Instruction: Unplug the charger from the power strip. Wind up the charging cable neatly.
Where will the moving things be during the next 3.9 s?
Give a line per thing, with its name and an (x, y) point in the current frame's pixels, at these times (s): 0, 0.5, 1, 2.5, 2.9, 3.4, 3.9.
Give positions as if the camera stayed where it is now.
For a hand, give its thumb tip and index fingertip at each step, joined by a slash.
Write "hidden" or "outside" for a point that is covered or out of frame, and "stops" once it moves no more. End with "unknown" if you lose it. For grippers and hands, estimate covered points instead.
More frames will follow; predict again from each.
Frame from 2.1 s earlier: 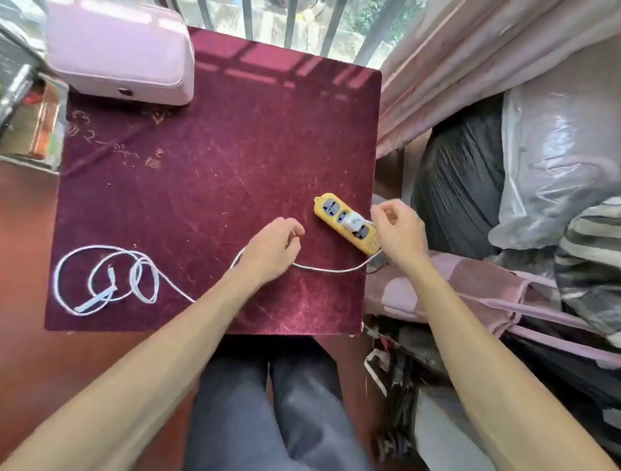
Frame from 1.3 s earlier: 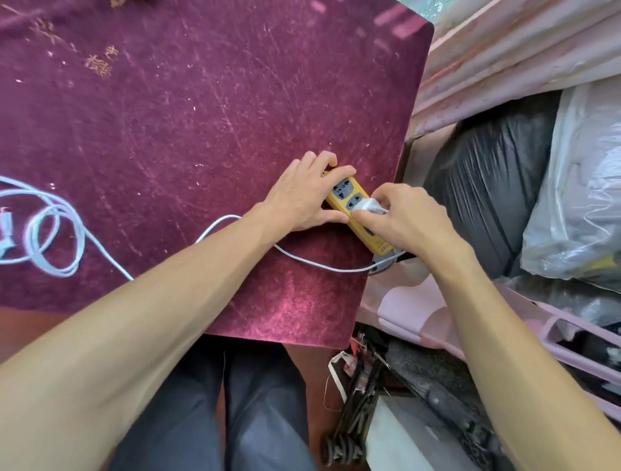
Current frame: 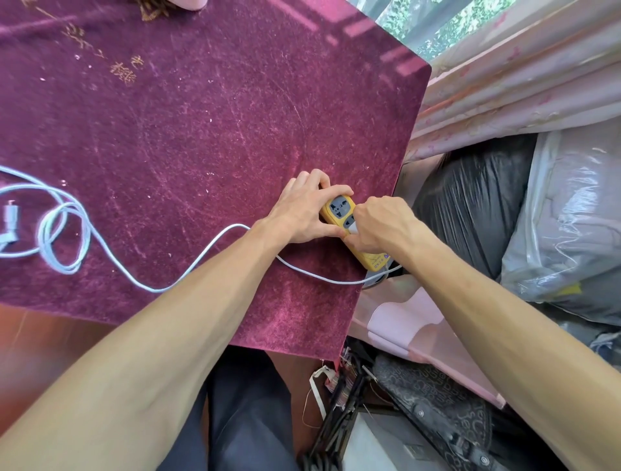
white charger block: (353, 227) (355, 225) (356, 225) hidden hidden outside outside
white charging cable: (80, 223) (80, 223) (80, 223) outside (7, 278) (2, 276) (23, 260)

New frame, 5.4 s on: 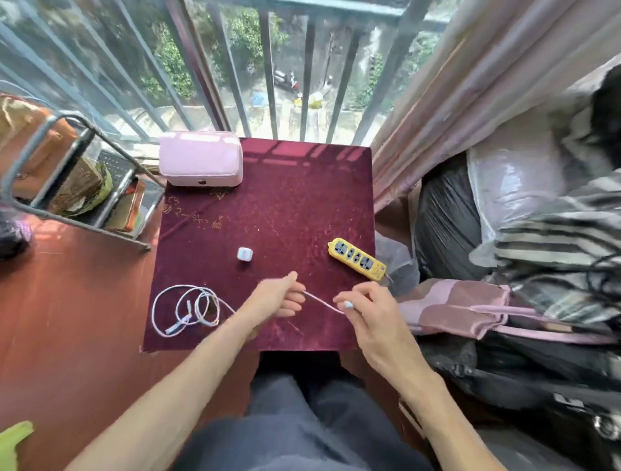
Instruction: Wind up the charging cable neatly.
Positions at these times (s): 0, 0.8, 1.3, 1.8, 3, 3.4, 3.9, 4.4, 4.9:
white charging cable: (215, 304) (308, 306) outside outside (313, 393) (311, 371) (326, 394) (277, 311) (287, 368)
left hand: (293, 275)/(302, 293) (349, 292)/(370, 274) outside unknown
right hand: (345, 305)/(336, 301) (361, 367)/(354, 377) unknown

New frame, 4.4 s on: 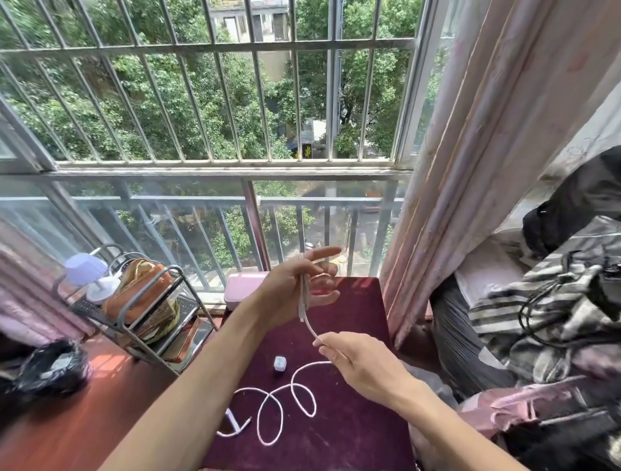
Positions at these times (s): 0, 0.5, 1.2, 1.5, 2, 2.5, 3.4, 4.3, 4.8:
white charging cable: (308, 316) (312, 336) (328, 326) (328, 321) (317, 337) (319, 314) (298, 328) (322, 337) (320, 329)
left hand: (326, 275)/(343, 256) (338, 316)/(356, 310) (345, 280)/(349, 303) (344, 316)/(332, 335) (341, 306)/(368, 292) (328, 280)/(346, 261) (318, 302)/(329, 283) (327, 302)/(369, 333) (345, 324)/(376, 307)
right hand: (321, 346)/(315, 340) (331, 323)/(325, 323) (351, 268)/(345, 271) (382, 244)/(368, 253) (334, 314)/(324, 317) (311, 357)/(311, 336) (303, 375)/(299, 363) (334, 307)/(339, 305) (338, 299)/(326, 305)

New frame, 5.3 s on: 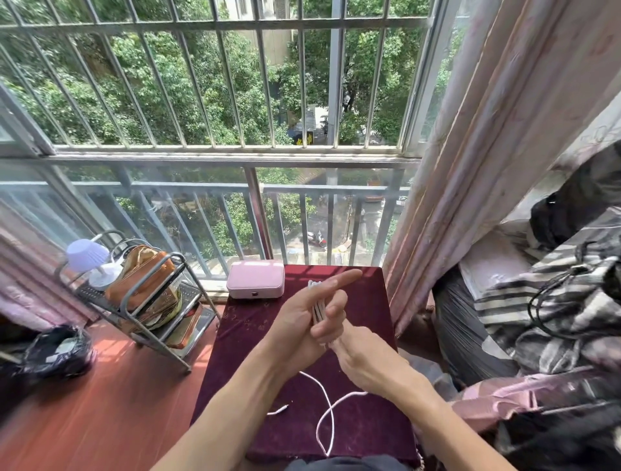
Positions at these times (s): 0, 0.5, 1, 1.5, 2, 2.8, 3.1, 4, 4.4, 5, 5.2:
white charging cable: (318, 311) (301, 305) (301, 299) (315, 277) (276, 249) (305, 294) (321, 298) (324, 320) (326, 324) (313, 281) (309, 292)
left hand: (341, 289)/(364, 281) (315, 276)/(325, 261) (317, 278)/(340, 255) (349, 263)/(379, 247) (139, 101)/(151, 83) (312, 257)/(329, 252) (341, 265)/(364, 251) (357, 320)/(358, 338) (345, 286)/(343, 327) (329, 251)/(335, 269) (325, 264)/(330, 266)
right hand: (328, 335)/(324, 331) (313, 358)/(307, 354) (328, 332)/(320, 328) (353, 326)/(345, 330) (412, 361)/(404, 368) (321, 274)/(335, 239) (318, 311)/(311, 308) (329, 338)/(343, 329) (338, 286)/(330, 286) (321, 319)/(321, 341) (307, 346)/(305, 350)

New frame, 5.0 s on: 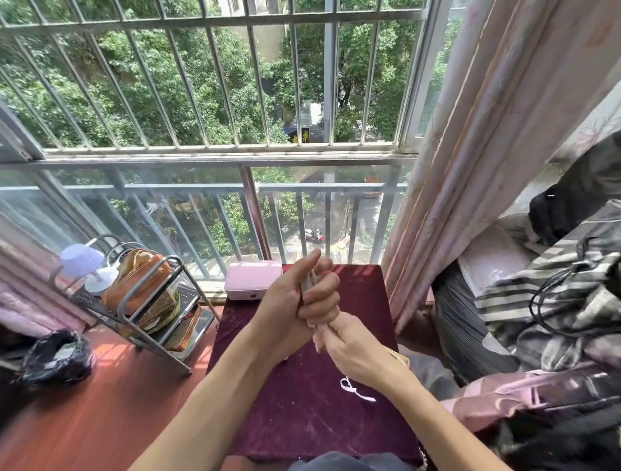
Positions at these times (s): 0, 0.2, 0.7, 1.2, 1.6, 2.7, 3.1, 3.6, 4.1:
white charging cable: (310, 286) (305, 297) (304, 320) (330, 328) (341, 324) (309, 326) (329, 336) (310, 314) (316, 321)
left hand: (325, 255)/(331, 275) (321, 268)/(327, 270) (333, 310)/(339, 308) (343, 290)/(356, 342) (371, 310)/(377, 335) (338, 315)/(341, 330) (334, 293)/(347, 347) (323, 272)/(347, 286) (336, 295)/(349, 305)
right hand: (318, 324)/(319, 347) (305, 353)/(303, 356) (321, 353)/(321, 349) (337, 284)/(333, 286) (337, 276)/(332, 282) (324, 348)/(330, 349) (332, 310)/(343, 308) (322, 313)/(309, 331) (324, 361)/(344, 370)

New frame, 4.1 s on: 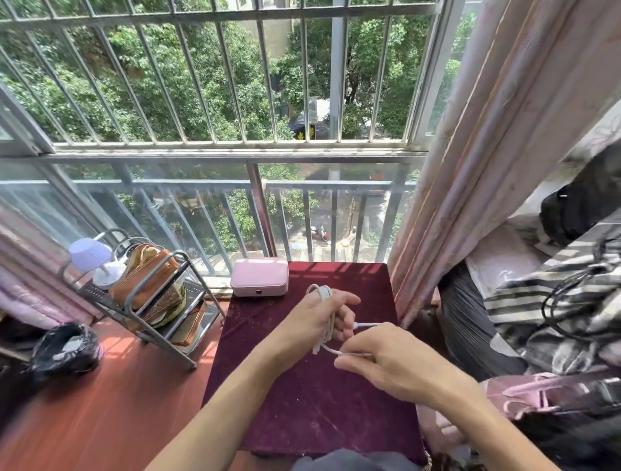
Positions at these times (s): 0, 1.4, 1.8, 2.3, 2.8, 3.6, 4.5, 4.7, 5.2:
white charging cable: (325, 320) (320, 309) (333, 300) (351, 310) (361, 319) (362, 313) (364, 311) (364, 313) (362, 318)
left hand: (347, 294)/(359, 305) (331, 267)/(346, 272) (357, 292)/(369, 306) (379, 294)/(392, 343) (382, 296)/(370, 343) (351, 270)/(367, 312) (348, 264)/(342, 308) (351, 269)/(352, 315) (348, 281)/(386, 304)
right hand: (334, 361)/(354, 371) (339, 355)/(334, 354) (344, 323)/(337, 340) (355, 296)/(361, 302) (374, 300)/(347, 303) (367, 279)/(355, 273) (359, 301)/(384, 278) (358, 304)/(371, 272) (358, 310)/(352, 289)

